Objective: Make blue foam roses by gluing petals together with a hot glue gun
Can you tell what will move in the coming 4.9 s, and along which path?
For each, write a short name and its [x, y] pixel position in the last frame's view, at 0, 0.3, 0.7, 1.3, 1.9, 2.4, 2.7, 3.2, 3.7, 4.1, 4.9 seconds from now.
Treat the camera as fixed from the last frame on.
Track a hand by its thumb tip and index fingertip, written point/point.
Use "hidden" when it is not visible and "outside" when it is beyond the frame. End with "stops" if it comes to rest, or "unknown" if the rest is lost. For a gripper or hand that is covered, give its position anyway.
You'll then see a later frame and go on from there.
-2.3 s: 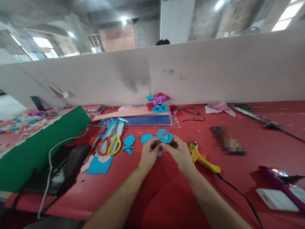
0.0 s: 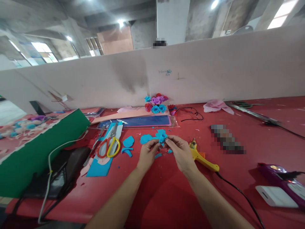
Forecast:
left hand: [161, 144]/[163, 144] [159, 143]/[161, 142] [160, 144]/[161, 146] [161, 145]/[161, 149] [160, 146]/[160, 152] [160, 145]/[160, 149] [162, 146]/[163, 151] [160, 146]/[161, 149] [160, 145]/[161, 147] [158, 146]/[160, 146] [156, 144]/[160, 141]
right hand: [165, 139]/[162, 139] [164, 140]/[164, 140] [163, 142]/[163, 144] [160, 145]/[161, 141] [160, 144]/[160, 146] [166, 142]/[162, 139] [165, 139]/[163, 143] [161, 146]/[159, 142] [161, 144]/[164, 143] [160, 145]/[161, 145] [161, 142]/[160, 143]

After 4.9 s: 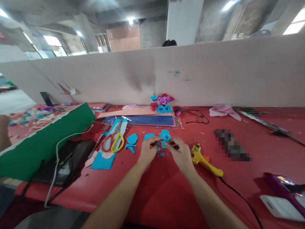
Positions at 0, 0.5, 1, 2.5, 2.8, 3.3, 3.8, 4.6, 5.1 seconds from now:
yellow hot glue gun: [203, 162] [203, 162] [203, 162] [203, 162] [203, 162] [201, 159] [200, 159] [196, 162] [192, 161]
left hand: [161, 143]/[165, 140] [163, 141]/[162, 143] [167, 149]/[168, 144] [165, 144]/[166, 145] [166, 143]/[167, 144] [163, 141]/[163, 139] [163, 144]/[162, 141] [164, 146]/[164, 143] [166, 147]/[166, 145]
right hand: [166, 142]/[165, 142] [165, 144]/[162, 143] [166, 143]/[163, 144] [166, 143]/[165, 140] [168, 141]/[165, 140] [207, 165]/[202, 154] [208, 169]/[203, 156] [191, 166]/[191, 164] [187, 165]/[185, 164]

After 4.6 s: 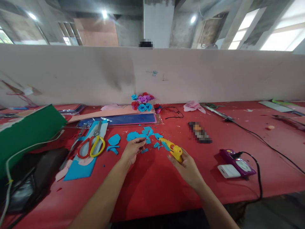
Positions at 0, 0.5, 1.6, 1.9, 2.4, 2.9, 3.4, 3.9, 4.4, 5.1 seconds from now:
blue foam rose in progress: [147, 133] [151, 136] [154, 137] [154, 137] [154, 137] [151, 134] [146, 131] [148, 130] [156, 125] [148, 130]
yellow hot glue gun: [174, 150] [171, 150] [168, 149] [168, 148] [169, 148] [183, 147] [185, 151] stops
left hand: [147, 142]/[147, 139] [149, 143]/[149, 140] [150, 144]/[150, 142] [151, 144]/[150, 142] [151, 144]/[150, 142] [148, 142]/[147, 140] [145, 137]/[144, 135] [148, 140]/[146, 133] [136, 138]/[137, 136] [144, 136]/[145, 135]
right hand: [170, 154]/[170, 153] [167, 155]/[166, 155] [163, 153]/[164, 155] [163, 153]/[163, 154] [164, 153]/[164, 155] [182, 152]/[185, 148] [146, 139]/[143, 139] [147, 139]/[145, 138] [152, 135]/[152, 136] [148, 138]/[148, 140]

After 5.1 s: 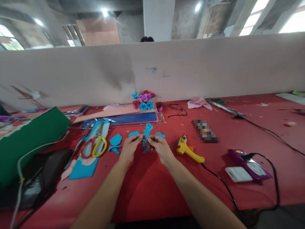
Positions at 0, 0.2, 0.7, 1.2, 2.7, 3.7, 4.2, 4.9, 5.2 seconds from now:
blue foam petal: [116, 140] [116, 140] [116, 140] [116, 140] [116, 140] [118, 136] [119, 137] [133, 137] [141, 140]
left hand: [144, 136]/[145, 136] [144, 137]/[145, 137] [145, 138]/[144, 137] [146, 140]/[145, 136] [116, 140]/[117, 140] [114, 137]/[116, 136] [114, 137]/[116, 135] [131, 134]/[131, 133] [142, 143]/[142, 136]

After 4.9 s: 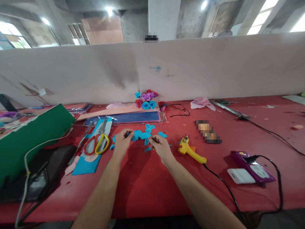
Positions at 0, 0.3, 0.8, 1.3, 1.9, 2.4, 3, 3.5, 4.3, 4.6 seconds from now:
blue foam rose in progress: [149, 130] [149, 129] [151, 127] [145, 132] [146, 134] [146, 134] [147, 140] [143, 135] [137, 128] [131, 122]
blue foam petal: [135, 135] [144, 139] [147, 159] stops
left hand: [133, 133]/[133, 132] [144, 141]/[144, 134] [151, 146]/[149, 148] [147, 138]/[145, 139] [149, 140]/[148, 141] [148, 138]/[147, 144] [149, 141]/[150, 144] [144, 136]/[145, 137] [140, 133]/[139, 133] [133, 130]/[134, 133]
right hand: [148, 139]/[149, 141] [149, 138]/[150, 140] [152, 136]/[153, 137] [146, 142]/[146, 143] [146, 140]/[147, 143] [148, 139]/[147, 134] [148, 141]/[147, 141] [154, 133]/[153, 136] [149, 139]/[149, 140] [150, 156]/[149, 151]

